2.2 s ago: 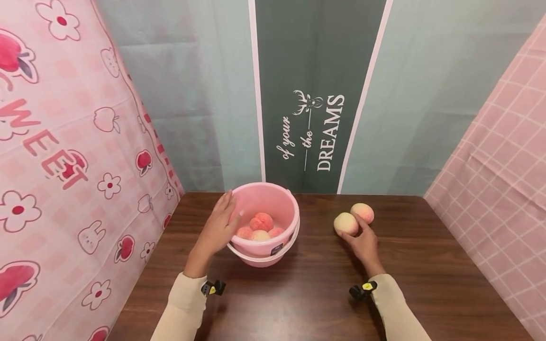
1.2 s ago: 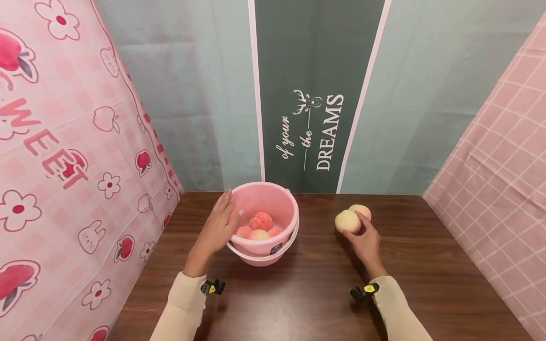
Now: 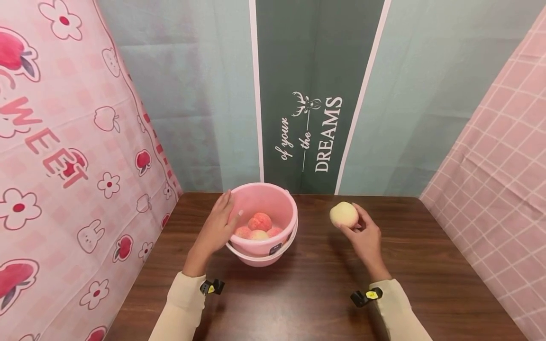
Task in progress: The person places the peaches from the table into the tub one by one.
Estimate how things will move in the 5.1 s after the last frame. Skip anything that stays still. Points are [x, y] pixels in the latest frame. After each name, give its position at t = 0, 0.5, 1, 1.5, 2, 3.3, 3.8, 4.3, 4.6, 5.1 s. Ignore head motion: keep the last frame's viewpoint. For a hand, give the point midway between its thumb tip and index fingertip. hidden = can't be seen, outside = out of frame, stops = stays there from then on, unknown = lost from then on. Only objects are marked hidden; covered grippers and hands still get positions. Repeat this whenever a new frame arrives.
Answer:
yellow-pink peach: [343, 215] [341, 214] [339, 211] [334, 208] [324, 206] [303, 208] [295, 208] [293, 209] [290, 210] [288, 210]
right hand: [352, 216] [350, 213] [349, 210] [343, 208] [334, 206] [310, 207] [302, 207] [300, 208] [296, 209] [295, 209]

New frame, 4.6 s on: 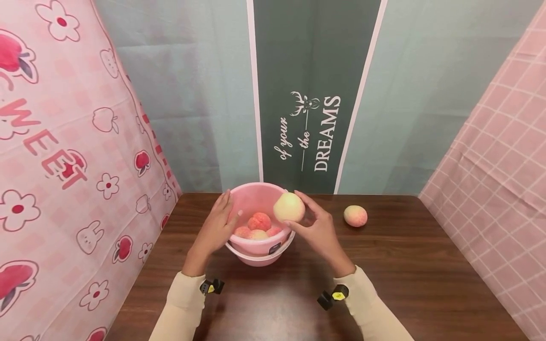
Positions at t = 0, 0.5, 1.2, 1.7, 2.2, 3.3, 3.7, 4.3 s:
yellow-pink peach: [289, 209] [287, 209] [272, 217] stops
right hand: [296, 208] [294, 209] [295, 210] [303, 209] [312, 210] [347, 212] [355, 210] [363, 210]

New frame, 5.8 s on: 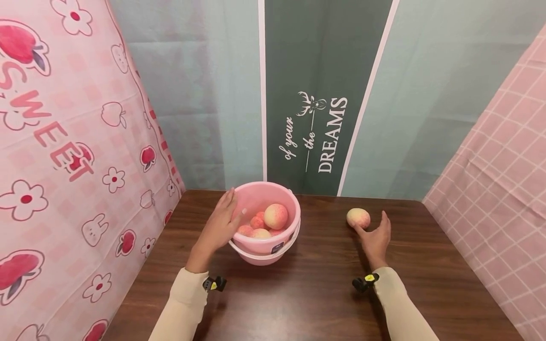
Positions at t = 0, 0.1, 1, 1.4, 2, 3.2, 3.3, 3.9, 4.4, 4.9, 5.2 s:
yellow-pink peach: [358, 219] [358, 219] [359, 218] [358, 217] [358, 219] [349, 212] [348, 212] [344, 213] [337, 211] [328, 205] [323, 204]
right hand: [376, 219] [376, 219] [369, 218] [368, 217] [366, 219] [359, 212] [358, 212] [352, 213] [346, 211] [337, 206] [333, 204]

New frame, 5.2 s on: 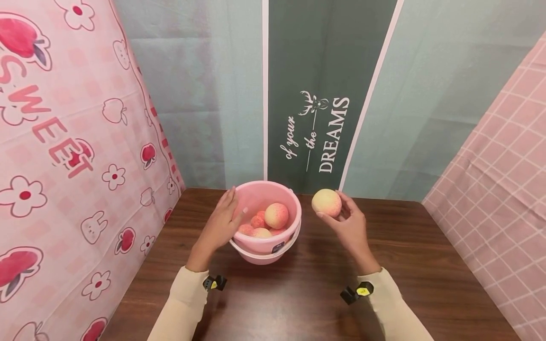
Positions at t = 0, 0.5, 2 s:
yellow-pink peach: [326, 204] [315, 202] hidden
right hand: [335, 204] [322, 201] unknown

